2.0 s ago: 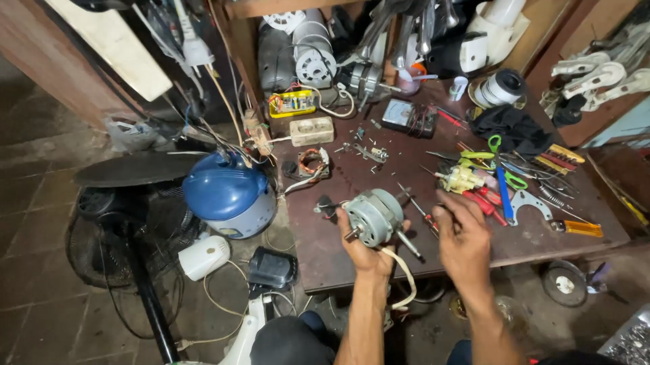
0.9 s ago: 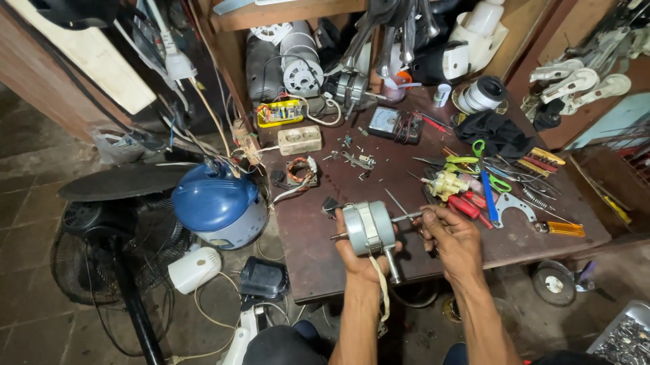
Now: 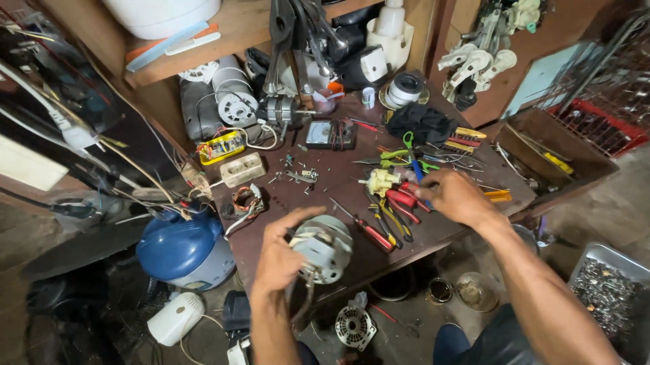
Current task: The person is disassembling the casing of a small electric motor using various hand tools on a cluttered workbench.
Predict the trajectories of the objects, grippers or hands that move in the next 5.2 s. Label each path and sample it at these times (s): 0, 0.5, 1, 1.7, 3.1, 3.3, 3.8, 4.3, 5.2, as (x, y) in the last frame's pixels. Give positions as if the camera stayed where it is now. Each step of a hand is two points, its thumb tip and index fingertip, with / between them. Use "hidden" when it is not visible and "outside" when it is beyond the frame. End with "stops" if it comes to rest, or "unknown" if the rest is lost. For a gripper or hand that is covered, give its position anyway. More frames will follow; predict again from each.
small grey electric motor: (322, 248) (323, 260) (317, 261) (311, 262) (312, 268) (317, 270) (316, 270) (314, 272) (317, 278)
yellow-and-black pliers (two bunched together): (389, 218) (389, 218) (384, 207) (370, 202) (347, 212) (357, 212) (342, 218) (340, 224) (339, 218)
left hand: (334, 256)/(327, 212) (318, 286)/(333, 247) (307, 294)/(327, 240) (332, 236)/(311, 223) (328, 247)/(305, 220) (332, 250)/(306, 220) (328, 250)/(304, 221) (329, 254)/(303, 223) (334, 264)/(310, 225)
right hand: (419, 197)/(422, 190) (389, 218)/(391, 211) (385, 231)/(390, 207) (363, 226)/(363, 208) (356, 224)/(353, 208) (367, 222)/(359, 202) (365, 221)/(355, 213) (367, 222)/(356, 215) (380, 203)/(343, 202)

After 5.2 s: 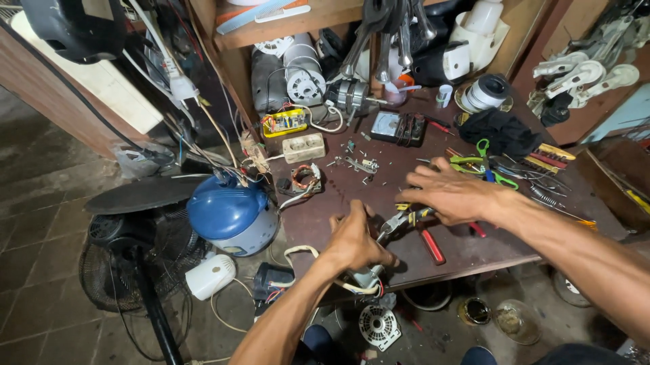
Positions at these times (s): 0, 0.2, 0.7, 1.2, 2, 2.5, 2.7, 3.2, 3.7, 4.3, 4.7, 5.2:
small grey electric motor: (368, 272) (367, 273) (367, 269) (366, 266) (369, 253) (362, 253) (363, 255) (363, 253) (370, 249) (397, 246) (407, 240) (391, 232)
yellow-and-black pliers (two bunched together): (408, 217) (407, 218) (406, 169) (391, 159) (440, 217) (451, 220) stops
left hand: (388, 261)/(369, 218) (388, 263)/(369, 218) (393, 258)/(370, 222) (390, 253)/(369, 228) (369, 289)/(374, 233) (357, 283)/(366, 229) (351, 279)/(365, 232) (358, 276)/(360, 243) (363, 263)/(368, 230) (368, 224)/(384, 226) (341, 197)/(378, 229) (414, 250)/(372, 228)
right hand: (444, 210)/(404, 201) (440, 214)/(402, 201) (439, 172)/(413, 154) (421, 167)/(397, 133) (443, 235)/(448, 210) (434, 251)/(432, 239) (402, 300)/(407, 280) (420, 278)/(400, 259) (394, 299)/(407, 230) (392, 281)/(425, 207) (409, 279)/(410, 224) (397, 261)/(407, 222)

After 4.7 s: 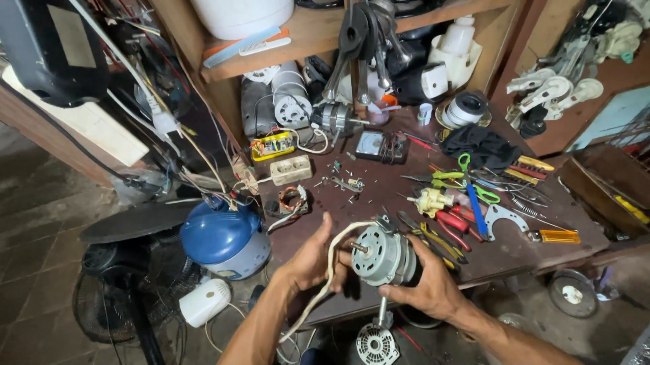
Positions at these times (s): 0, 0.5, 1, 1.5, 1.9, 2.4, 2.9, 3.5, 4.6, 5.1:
small grey electric motor: (384, 255) (369, 248) stops
red-handled screwdriver with steel shaft: (388, 245) (388, 245) (388, 245) (388, 245) (399, 230) (414, 262) (421, 264) (414, 261) (432, 247) (405, 254)
left hand: (320, 215)/(359, 245) (389, 265)/(350, 244) (378, 270)/(365, 228) (376, 266)/(363, 226) (379, 268)/(368, 230) (378, 264)/(364, 225) (378, 265)/(363, 224) (380, 262)/(364, 223) (377, 265)/(352, 220) (392, 280)/(342, 228)
right hand: (385, 295)/(387, 239) (377, 277)/(386, 237) (429, 254)/(422, 240) (477, 229)/(475, 224) (405, 264)/(405, 244) (430, 278)/(415, 264) (432, 282)/(411, 265) (421, 273)/(405, 271) (442, 249)/(430, 254) (431, 247)/(425, 237)

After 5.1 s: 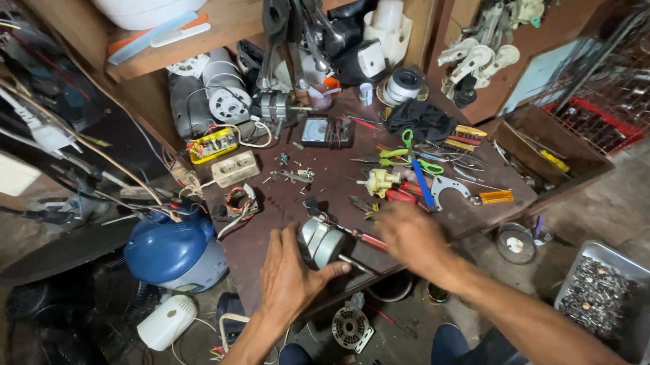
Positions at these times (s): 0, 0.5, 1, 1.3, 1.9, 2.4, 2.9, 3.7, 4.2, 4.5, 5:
small grey electric motor: (322, 242) (320, 243) (313, 241) (312, 244) (315, 246) (320, 244) (326, 247) (320, 246) (318, 245) (322, 242) (308, 251)
cream plastic gearbox: (380, 182) (380, 182) (355, 163) (350, 165) (415, 299) (379, 336) outside stops
red-handled combination pliers: (394, 204) (394, 204) (394, 204) (394, 204) (394, 204) (394, 204) (394, 204) (394, 204) (392, 190) (410, 195) (389, 245)
all-red insulated screwdriver: (399, 196) (399, 196) (399, 196) (399, 196) (399, 196) (399, 196) (399, 196) (366, 196) (362, 186) (328, 173) (328, 173)
left hand: (350, 268)/(295, 223) (338, 268)/(289, 252) (336, 259)/(302, 248) (326, 261)/(297, 249) (312, 256)/(288, 243) (322, 278)/(293, 227) (336, 274)/(302, 237) (335, 278)/(294, 247) (334, 261)/(293, 242) (347, 257)/(295, 235) (316, 282)/(279, 226)
right hand: (385, 228)/(378, 219) (387, 205)/(399, 169) (354, 177)/(356, 151) (357, 182)/(359, 147) (441, 319)/(408, 295) (378, 350)/(388, 321) (404, 254)/(394, 227) (404, 220)/(403, 197) (412, 207)/(417, 183) (444, 204)/(440, 209) (433, 252)/(403, 225)

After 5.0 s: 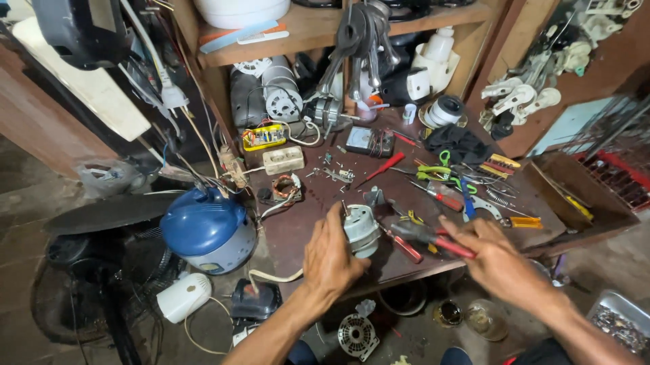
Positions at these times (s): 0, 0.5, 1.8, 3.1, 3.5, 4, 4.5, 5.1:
small grey electric motor: (360, 230) (357, 218) (362, 231) (361, 214) (362, 213) (368, 218) (359, 214) (365, 240)
red-handled combination pliers: (432, 238) (420, 269) (397, 279) (381, 277) (383, 272) (390, 272) (424, 258) (425, 197)
left hand: (361, 260)/(338, 203) (351, 231)/(345, 199) (356, 238)/(359, 218) (346, 233)/(344, 190) (347, 235)/(341, 192) (350, 248)/(364, 190) (367, 241)/(350, 188) (351, 275)/(374, 218)
right hand: (468, 253)/(443, 224) (430, 298)/(401, 282) (401, 307)/(392, 320) (389, 311)/(358, 304) (386, 304)/(354, 304) (408, 296)/(388, 320) (428, 290)/(401, 277) (408, 219)/(394, 216)

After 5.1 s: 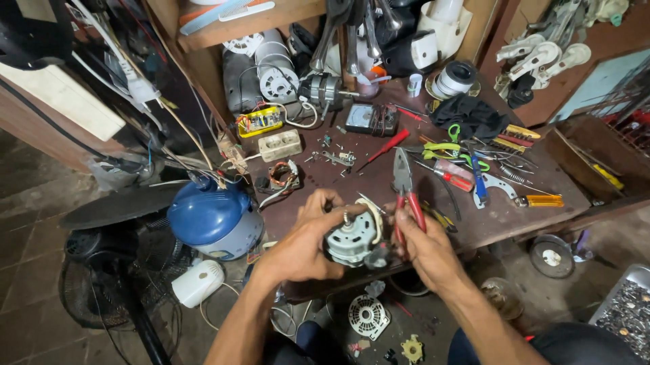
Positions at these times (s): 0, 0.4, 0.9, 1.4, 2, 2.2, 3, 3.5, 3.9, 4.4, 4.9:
small grey electric motor: (353, 236) (335, 240) (330, 245) (344, 261) (348, 261) (353, 275) (344, 254) (329, 220) (331, 231) (333, 241) (335, 245)
red-handled combination pliers: (406, 196) (403, 242) (383, 304) (395, 317) (402, 323) (407, 337) (381, 321) (413, 302) (391, 295) stops
left hand: (339, 273)/(363, 212) (346, 282)/(349, 212) (321, 282)/(344, 215) (325, 281)/(360, 237) (314, 282)/(363, 239) (324, 294)/(374, 258) (335, 334)/(363, 235) (338, 249)/(331, 199) (312, 204)/(341, 208) (318, 210)/(344, 219) (322, 213)/(351, 228)
right hand: (402, 211)/(389, 207) (407, 268)/(384, 245) (408, 339)/(378, 316) (421, 347)/(389, 342) (425, 344)/(400, 346) (431, 358)/(412, 359) (401, 349)/(373, 353) (426, 326)/(404, 337) (407, 325)/(386, 323) (409, 319)/(389, 334) (405, 314)/(385, 323)

